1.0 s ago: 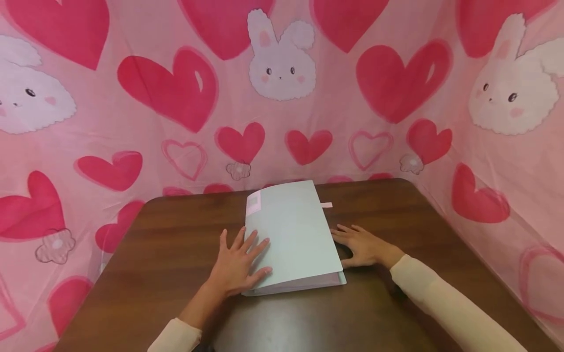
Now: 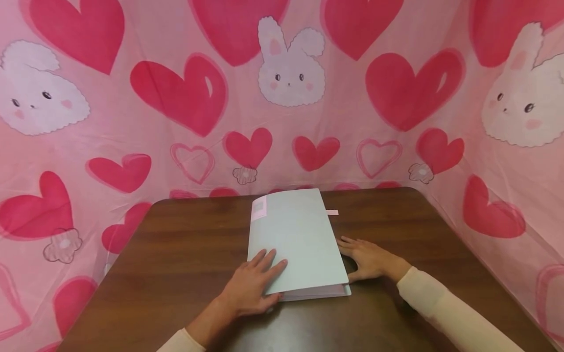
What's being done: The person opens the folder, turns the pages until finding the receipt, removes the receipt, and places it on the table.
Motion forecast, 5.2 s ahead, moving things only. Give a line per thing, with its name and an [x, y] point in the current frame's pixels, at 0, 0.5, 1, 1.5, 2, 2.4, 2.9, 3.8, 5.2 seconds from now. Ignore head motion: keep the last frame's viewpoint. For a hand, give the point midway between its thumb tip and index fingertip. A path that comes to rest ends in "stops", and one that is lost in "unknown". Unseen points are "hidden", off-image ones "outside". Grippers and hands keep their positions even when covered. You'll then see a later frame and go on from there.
light green folder: [296, 242] [293, 239] [292, 235] [289, 235] [285, 234] [280, 233] [274, 232] [258, 237] [252, 235]
left hand: [284, 281] [286, 278] [282, 273] [277, 269] [273, 267] [276, 272] [266, 264] [245, 248] [196, 235]

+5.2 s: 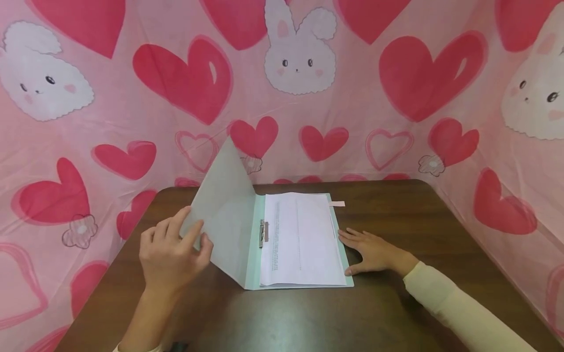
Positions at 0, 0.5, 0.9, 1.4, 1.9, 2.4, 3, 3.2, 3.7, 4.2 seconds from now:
light green folder: [253, 229] [253, 232] [253, 233] [253, 235] stops
left hand: [196, 227] [180, 230] [170, 238] [171, 249] [176, 264] [183, 275] [187, 284] [188, 284] [193, 284] [205, 277]

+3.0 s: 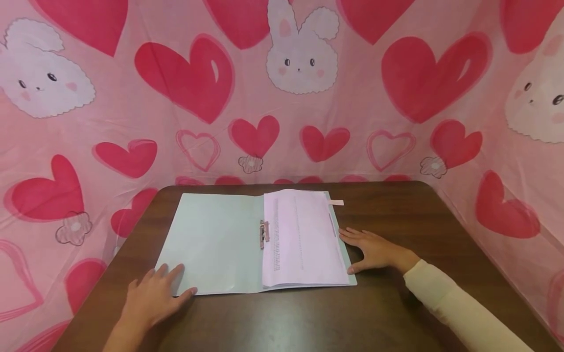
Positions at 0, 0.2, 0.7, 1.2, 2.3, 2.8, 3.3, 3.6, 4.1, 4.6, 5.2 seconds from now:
left hand: [186, 282] [187, 282] [193, 283] [205, 276] [254, 265] [273, 268] stops

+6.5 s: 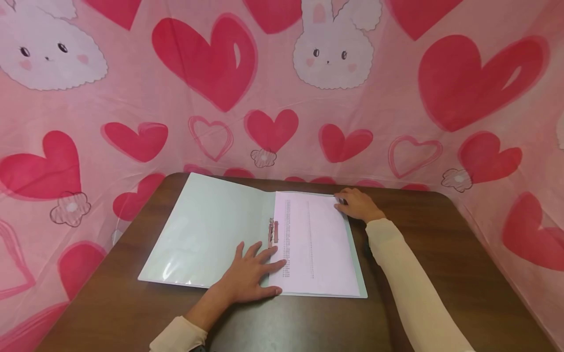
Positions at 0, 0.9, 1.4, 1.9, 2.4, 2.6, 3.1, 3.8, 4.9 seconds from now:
right hand: [337, 202] [336, 204] [335, 200] [337, 202] [335, 202] [335, 203] [336, 207] [337, 212] [340, 219]

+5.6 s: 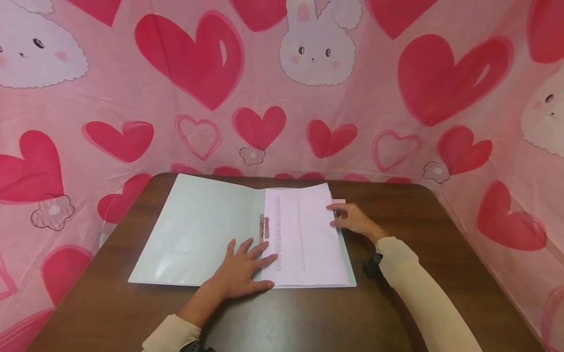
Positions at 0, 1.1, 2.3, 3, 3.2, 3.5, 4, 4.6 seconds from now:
right hand: [330, 217] [332, 221] [332, 213] [332, 207] [332, 206] [329, 207] [315, 208] [315, 202]

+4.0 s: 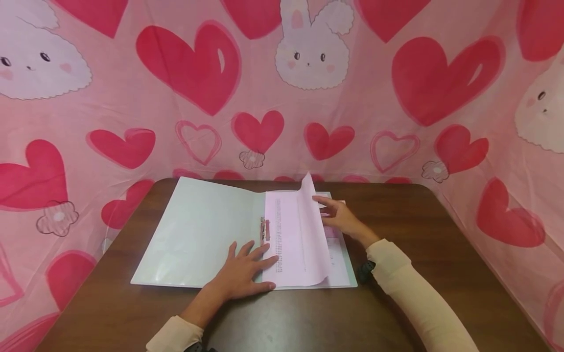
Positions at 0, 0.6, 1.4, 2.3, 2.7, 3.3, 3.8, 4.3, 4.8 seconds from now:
printed white top page: [297, 235] [297, 235] [295, 233] [290, 234] [284, 232] [280, 227] [279, 235] [272, 230] [265, 232]
right hand: [314, 209] [314, 203] [300, 201] [290, 195] [282, 200] [273, 208] [273, 210] [268, 220] unknown

